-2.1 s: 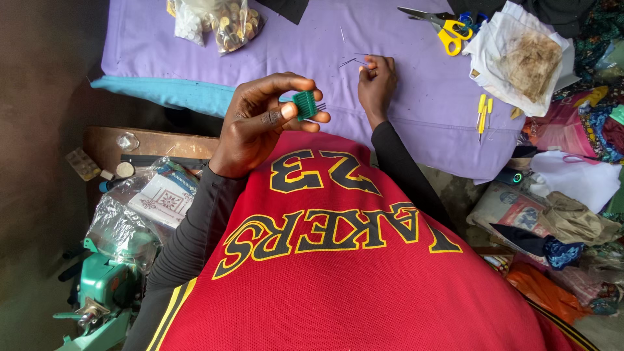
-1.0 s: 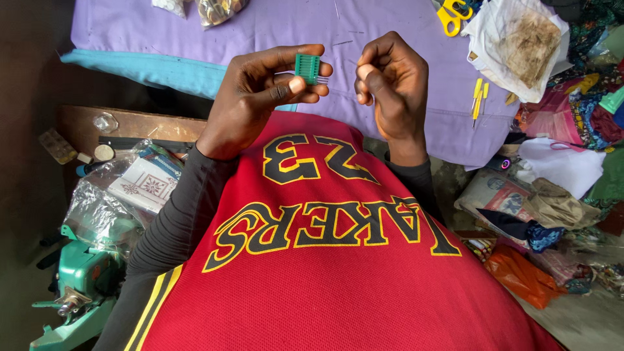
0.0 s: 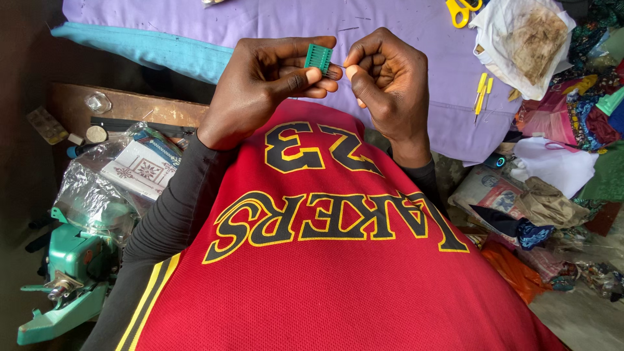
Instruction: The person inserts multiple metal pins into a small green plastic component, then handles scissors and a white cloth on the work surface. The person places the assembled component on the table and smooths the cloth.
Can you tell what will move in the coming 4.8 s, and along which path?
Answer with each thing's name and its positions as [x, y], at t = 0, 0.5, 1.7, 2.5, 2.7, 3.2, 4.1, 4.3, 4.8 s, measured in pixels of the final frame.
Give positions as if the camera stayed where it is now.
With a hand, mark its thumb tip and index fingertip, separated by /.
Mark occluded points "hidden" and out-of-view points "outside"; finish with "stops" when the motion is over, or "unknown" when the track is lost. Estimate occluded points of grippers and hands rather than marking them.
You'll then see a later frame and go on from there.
small green plastic needle holder: [318, 59] [322, 62] [321, 55] [325, 59] [309, 47] [306, 52] [306, 48] [309, 51] [317, 63]
thin metal pin: [338, 65] [336, 66] [337, 61] [336, 64] [325, 52] [322, 56] [320, 54] [323, 57] hidden
thin metal pin: [348, 28] [348, 28] [348, 28] [348, 28] [348, 28] [348, 28] [356, 31] [359, 39] [339, 73]
left hand: [316, 70]/[329, 39] [321, 72]/[332, 42] [320, 64]/[332, 37] [326, 67]/[338, 44] [310, 56]/[320, 36] [308, 60]/[317, 41] [307, 57]/[314, 38] [310, 59]/[317, 41] [317, 71]/[330, 47]
right hand: [352, 67]/[353, 66] [345, 71]/[348, 64] [353, 66]/[352, 65] [353, 66]/[349, 64] [401, 31]/[396, 24] [367, 36]/[372, 23] [368, 29]/[368, 27] [368, 56]/[365, 54] [346, 83]/[350, 81]

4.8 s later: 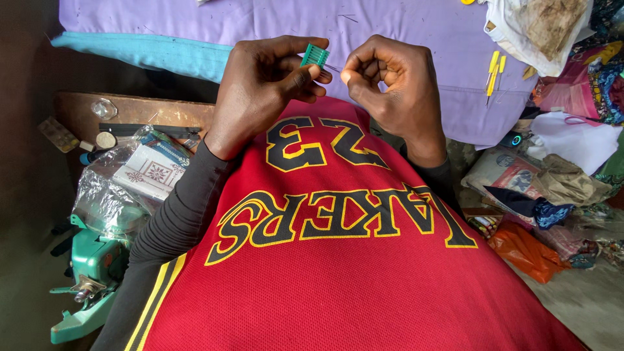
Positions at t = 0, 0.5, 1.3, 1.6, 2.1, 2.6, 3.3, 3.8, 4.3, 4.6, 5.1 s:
small green plastic needle holder: [314, 58] [314, 60] [324, 63] [327, 66] stops
thin metal pin: [334, 68] [331, 68] [356, 88] [346, 85] [346, 82] [344, 84] [339, 82] [339, 80] [337, 82] stops
left hand: [315, 65]/[327, 40] [309, 67]/[326, 44] [325, 77]/[330, 48] [327, 80]/[333, 51] [327, 80]/[333, 54] [330, 83]/[337, 59] [324, 79]/[332, 53] [325, 81]/[332, 56] stops
right hand: [346, 75]/[350, 73] [344, 73]/[349, 73] [384, 90]/[391, 86] [375, 88]/[383, 84] [373, 83]/[380, 86] [368, 82]/[376, 87] [370, 78]/[370, 77] [368, 74]/[369, 76] [366, 72]/[366, 75] [360, 72]/[358, 72] [369, 73]/[359, 80]

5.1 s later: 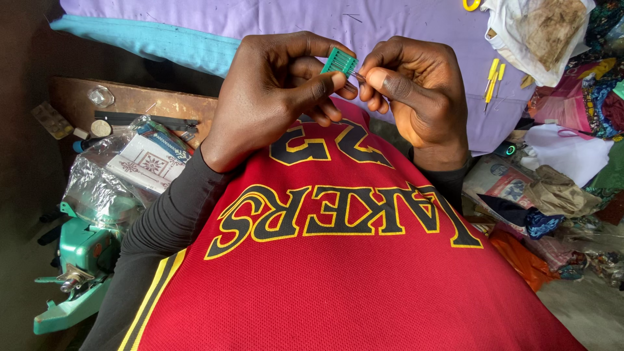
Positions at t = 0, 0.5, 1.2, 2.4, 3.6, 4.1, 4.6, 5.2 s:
small green plastic needle holder: [339, 64] [342, 63] [341, 63] [342, 62] [317, 50] [320, 52] [323, 51] [332, 58]
thin metal pin: [357, 76] [357, 76] [356, 76] [356, 74] [334, 57] [337, 59] [340, 58] hidden
thin metal pin: [351, 14] [351, 14] [351, 14] [351, 14] [351, 14] [355, 14] [356, 12] [340, 71]
left hand: [337, 76]/[348, 55] [338, 69]/[348, 57] [336, 70]/[346, 53] [337, 70]/[349, 54] [316, 56]/[324, 45] [319, 58]/[327, 46] [320, 59]/[329, 44] [330, 67]/[336, 51]
right hand: [379, 71]/[369, 79] [373, 70]/[364, 78] [368, 71]/[362, 76] [369, 68]/[362, 76] outside [356, 28]/[360, 27] [369, 30]/[370, 24] [370, 67]/[380, 54]

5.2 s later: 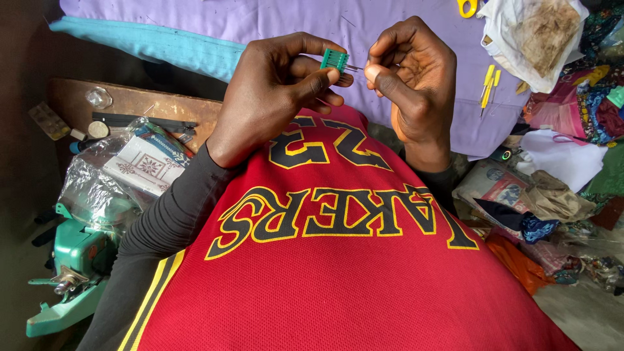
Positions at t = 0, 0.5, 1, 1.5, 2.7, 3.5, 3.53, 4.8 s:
left hand: [333, 70]/[339, 54] [333, 71]/[339, 56] [332, 71]/[338, 56] [330, 74]/[339, 55] [333, 77]/[342, 60] [331, 66]/[339, 57] [331, 67]/[339, 58] [338, 75]/[345, 75]
right hand: [372, 70]/[381, 57] [370, 68]/[380, 59] [370, 67]/[381, 57] [365, 70]/[383, 56] [357, 67]/[388, 57] [374, 61]/[374, 58] [373, 63]/[372, 60] [365, 68]/[359, 70]

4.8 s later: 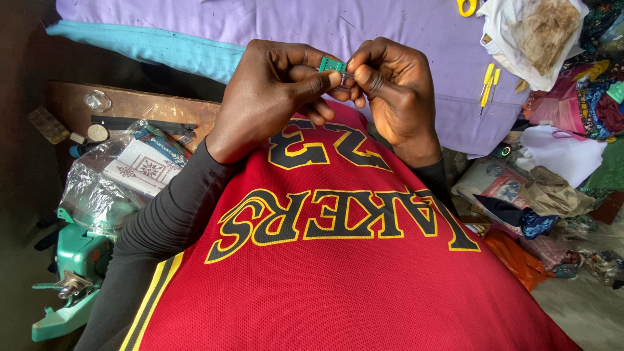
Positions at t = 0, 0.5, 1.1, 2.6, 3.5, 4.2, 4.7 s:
small green plastic needle holder: [332, 67] [335, 62] [318, 57] [322, 59] [325, 63] stops
thin metal pin: [349, 74] [352, 68] [337, 59] [340, 63] hidden hidden hidden
left hand: [333, 74]/[341, 73] [334, 64]/[344, 61] [318, 60]/[324, 60] [321, 66]/[328, 54] [321, 71]/[332, 58] [320, 73]/[331, 58] [324, 77]/[332, 62]
right hand: [361, 66]/[355, 68] [368, 61]/[359, 59] [386, 17]/[390, 5] [375, 56]/[390, 11] [359, 67]/[361, 64] [353, 67]/[354, 63] [350, 66]/[350, 61]

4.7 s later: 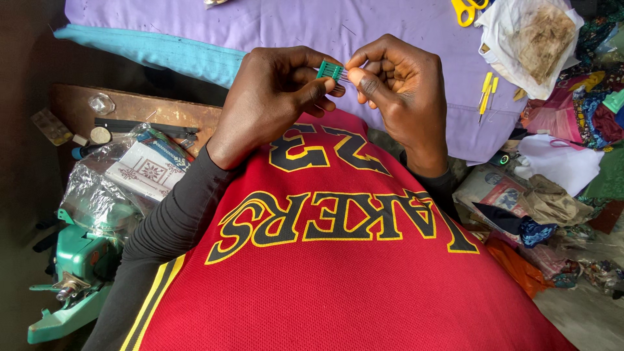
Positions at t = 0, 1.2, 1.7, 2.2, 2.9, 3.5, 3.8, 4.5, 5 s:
small green plastic needle holder: [330, 72] [330, 73] [331, 73] [332, 71] [309, 55] [311, 58] [312, 57] [317, 59] [319, 58]
thin metal pin: [345, 72] [347, 78] [347, 79] [348, 77] [328, 56] [329, 58] [329, 57] hidden hidden
thin metal pin: [348, 29] [348, 29] [348, 29] [348, 29] [348, 29] hidden hidden [339, 52] [341, 51]
left hand: [328, 82]/[336, 68] [327, 79]/[338, 71] [325, 81]/[339, 71] [326, 80]/[341, 73] [308, 61]/[318, 56] [311, 62]/[320, 57] [312, 62]/[320, 59] [319, 66]/[324, 56] [318, 65]/[326, 52]
right hand: [353, 72]/[353, 67] [359, 71]/[356, 73] [357, 72]/[353, 74] [358, 67]/[355, 71] [362, 38]/[364, 31] [352, 36]/[351, 32] [367, 37]/[368, 29] [363, 51]/[365, 50] [361, 50]/[364, 48]

